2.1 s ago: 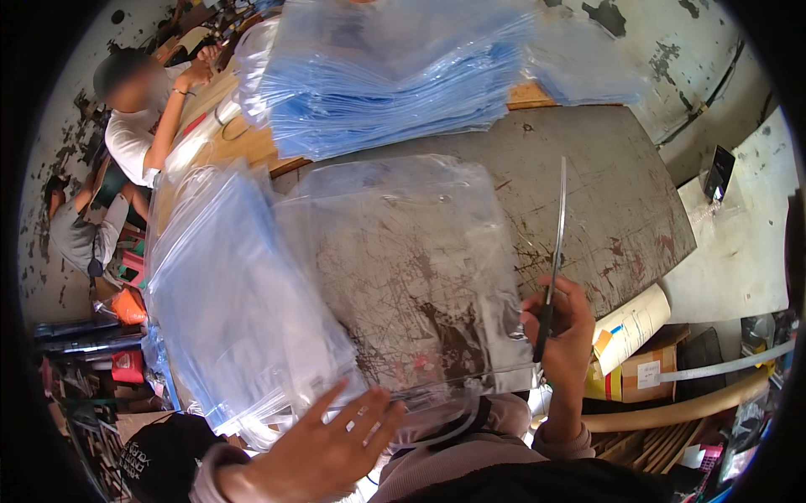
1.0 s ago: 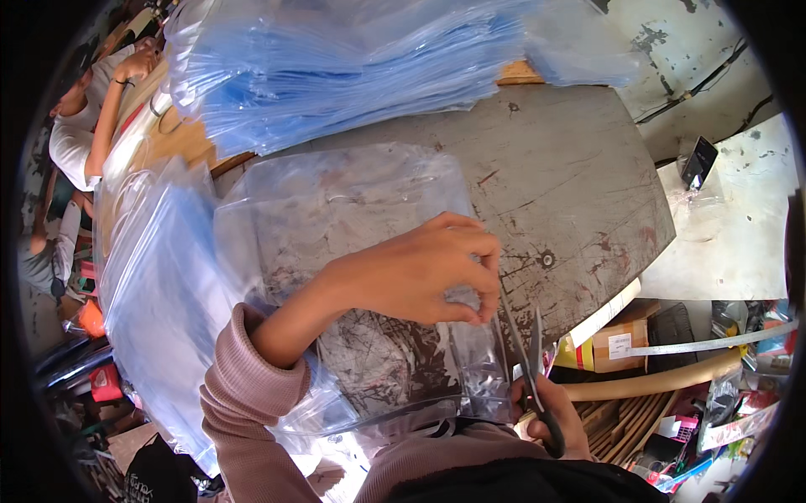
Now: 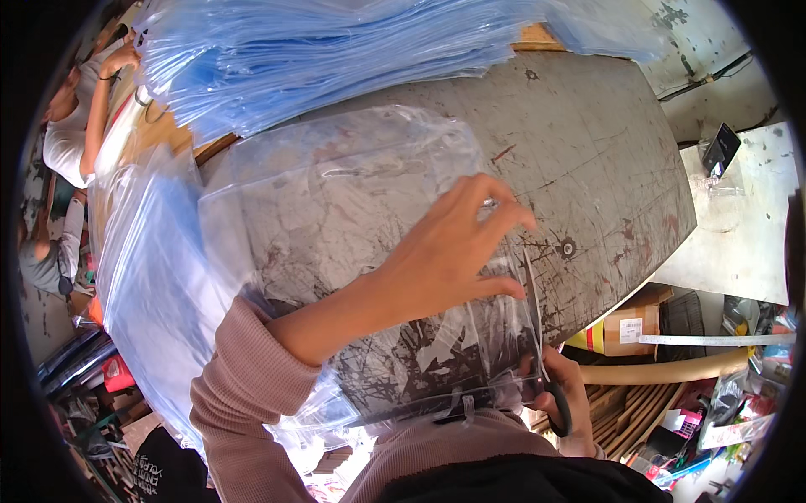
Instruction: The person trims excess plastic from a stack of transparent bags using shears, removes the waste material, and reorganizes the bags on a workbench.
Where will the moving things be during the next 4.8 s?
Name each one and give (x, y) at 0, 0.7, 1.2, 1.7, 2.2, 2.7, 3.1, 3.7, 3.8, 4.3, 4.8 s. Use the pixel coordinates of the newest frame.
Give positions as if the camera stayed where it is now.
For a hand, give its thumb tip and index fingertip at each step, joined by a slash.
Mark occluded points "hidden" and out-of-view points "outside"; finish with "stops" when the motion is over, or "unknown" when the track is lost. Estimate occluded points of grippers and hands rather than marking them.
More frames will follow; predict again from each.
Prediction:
black-handled metal shears: (540, 352) (538, 352) (534, 346) (535, 347) (539, 349) (593, 333) (542, 363) (539, 346) (537, 344) stops
left hand: (529, 302)/(528, 240) (518, 299)/(500, 245) (516, 296)/(512, 230) (499, 266)/(484, 221) (502, 263)/(479, 232) (507, 266)/(473, 235) (507, 275)/(475, 238) (506, 267)/(483, 235) (514, 257)/(493, 221) (501, 418)/(506, 339) (502, 432)/(511, 339)
right hand: (540, 406)/(522, 375) (531, 409)/(524, 369) (528, 398)/(523, 372) (528, 409)/(526, 366) (520, 409)/(530, 357) (581, 393)/(560, 330) (540, 419)/(523, 376) (526, 405)/(518, 364) (527, 404)/(521, 366) (517, 404)/(514, 362) (522, 411)/(514, 359)

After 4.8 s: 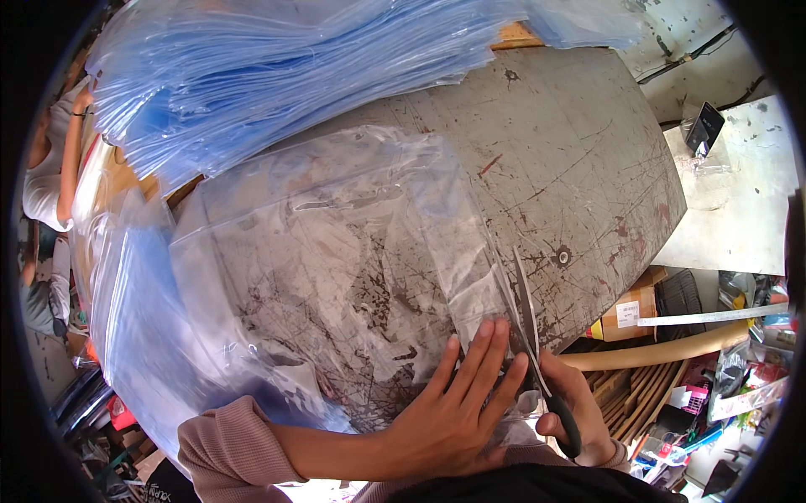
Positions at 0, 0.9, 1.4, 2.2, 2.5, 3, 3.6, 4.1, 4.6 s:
black-handled metal shears: (535, 360) (540, 354) (535, 347) (534, 342) (529, 333) (529, 331) (530, 329) (528, 329) (515, 334)
clear plastic bag with handles: (350, 287) (352, 284) (349, 281) (351, 284) (345, 285) (346, 284) (345, 284) (348, 290) (356, 317)
left hand: (514, 444)/(514, 356) (513, 447)/(528, 360) (511, 445)/(525, 358) (514, 445)/(526, 361) (514, 442)/(535, 362) (503, 444)/(535, 371) (506, 442)/(534, 375) (514, 441)/(520, 392) (456, 223)/(466, 199)
right hand: (532, 427)/(518, 372) (544, 422)/(527, 368) (536, 416)/(525, 365) (526, 408)/(525, 363) (521, 404)/(525, 360) (518, 401)/(516, 353) (523, 395)/(519, 345) (516, 391)/(516, 348) (496, 407)/(510, 356)

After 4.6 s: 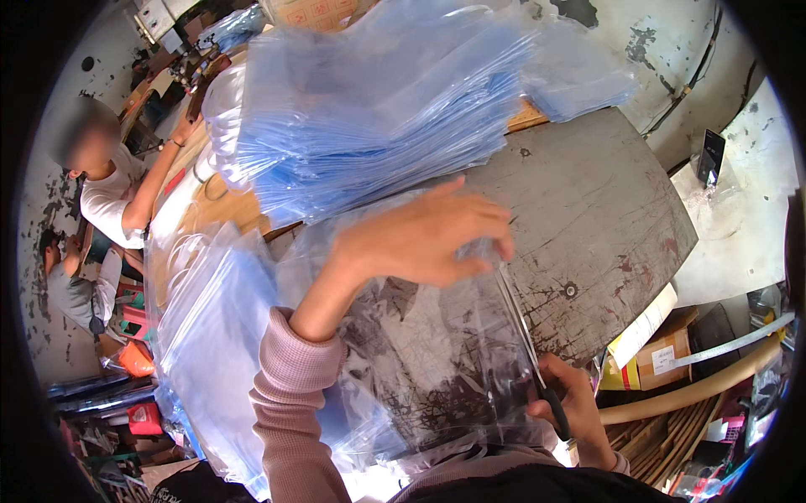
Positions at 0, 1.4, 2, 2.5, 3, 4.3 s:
left hand: (479, 261)/(485, 244) (512, 259)/(491, 252) (495, 264)/(466, 248) (505, 261)/(468, 252) (502, 247)/(467, 253) (509, 238)/(475, 256)
right hand: (516, 414)/(531, 375) (519, 414)/(526, 380) (535, 421)/(523, 375) (530, 424)/(521, 376) (518, 432)/(526, 374) (532, 412)/(522, 366)

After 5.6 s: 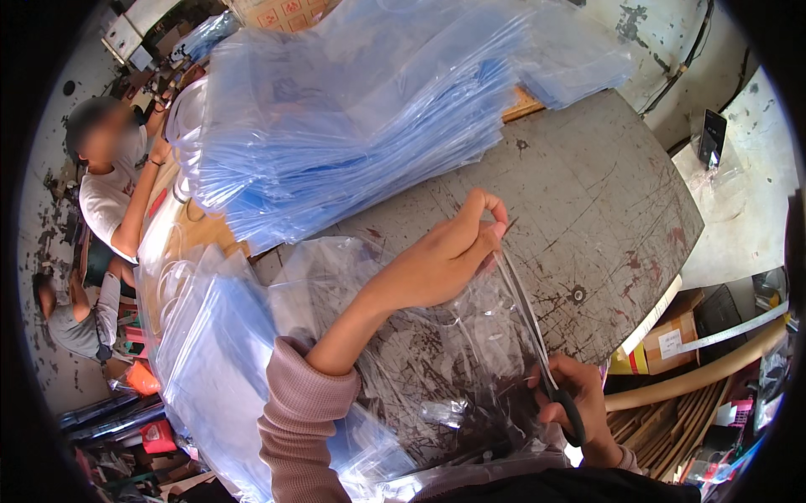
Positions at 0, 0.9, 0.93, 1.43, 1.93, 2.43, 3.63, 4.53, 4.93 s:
black-handled metal shears: (542, 357) (541, 362) (542, 362) (537, 359) (536, 358) (581, 367) (575, 298) stops
left hand: (504, 227)/(500, 227) (506, 234)/(502, 214) (505, 234)/(501, 213) (505, 238)/(505, 212) (504, 238)/(504, 211) (505, 256)/(509, 200) (495, 332)/(505, 318) (504, 366)/(521, 362) (500, 371)/(516, 370)
right hand: (535, 424)/(531, 379) (541, 423)/(530, 379) (542, 424)/(529, 382) (537, 420)/(524, 384) (538, 420)/(524, 382) (556, 415)/(564, 369) (523, 350)/(521, 351) (530, 311)/(520, 293) (565, 164)/(571, 154)

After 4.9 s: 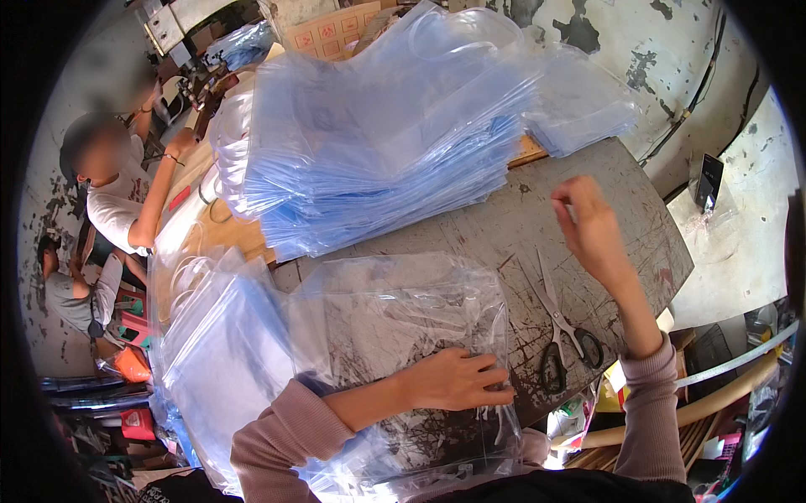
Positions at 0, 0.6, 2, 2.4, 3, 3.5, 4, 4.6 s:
clear plastic bag with handles: (405, 365) (394, 365) (411, 381) (472, 340) (460, 339) (470, 354) (466, 361) (493, 379)
left hand: (484, 391)/(499, 391) (476, 402)/(480, 402) (459, 375)/(471, 382) (440, 463)/(466, 424) (440, 458)/(446, 433) (445, 465)/(453, 447) (419, 442)/(427, 425) outside/(492, 487)
right hand: (553, 208)/(560, 199) (547, 320)/(545, 300) (517, 327)/(520, 324) (572, 254)/(568, 249) (506, 499)/(480, 485) (503, 457)/(493, 440) (572, 436)/(564, 431) (525, 255)/(520, 234)

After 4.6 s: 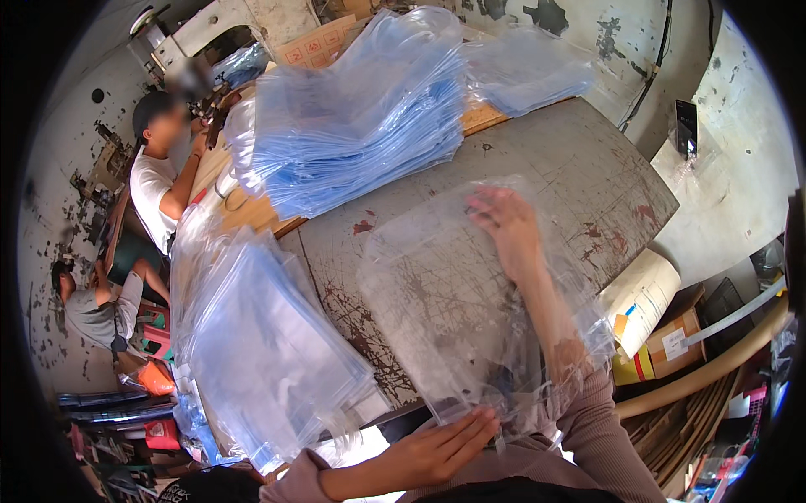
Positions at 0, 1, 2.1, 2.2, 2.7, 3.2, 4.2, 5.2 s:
clear plastic bag with handles: (476, 308) (469, 286) (466, 268) (471, 260) (471, 254) (486, 249) (483, 247) (466, 243)
left hand: (461, 458)/(488, 428) (589, 314)/(591, 301) (598, 257)/(596, 254) (607, 252)/(605, 248) (632, 250)/(621, 248) (581, 214)/(574, 208) (594, 216)/(588, 218) (598, 233)/(588, 232)
right hand: (497, 198)/(494, 184) (465, 216)/(483, 197) (415, 209)/(433, 185) (421, 212)/(439, 180) (413, 225)/(407, 186) (434, 178)/(460, 142) (431, 178)/(477, 133) (415, 184)/(416, 162)

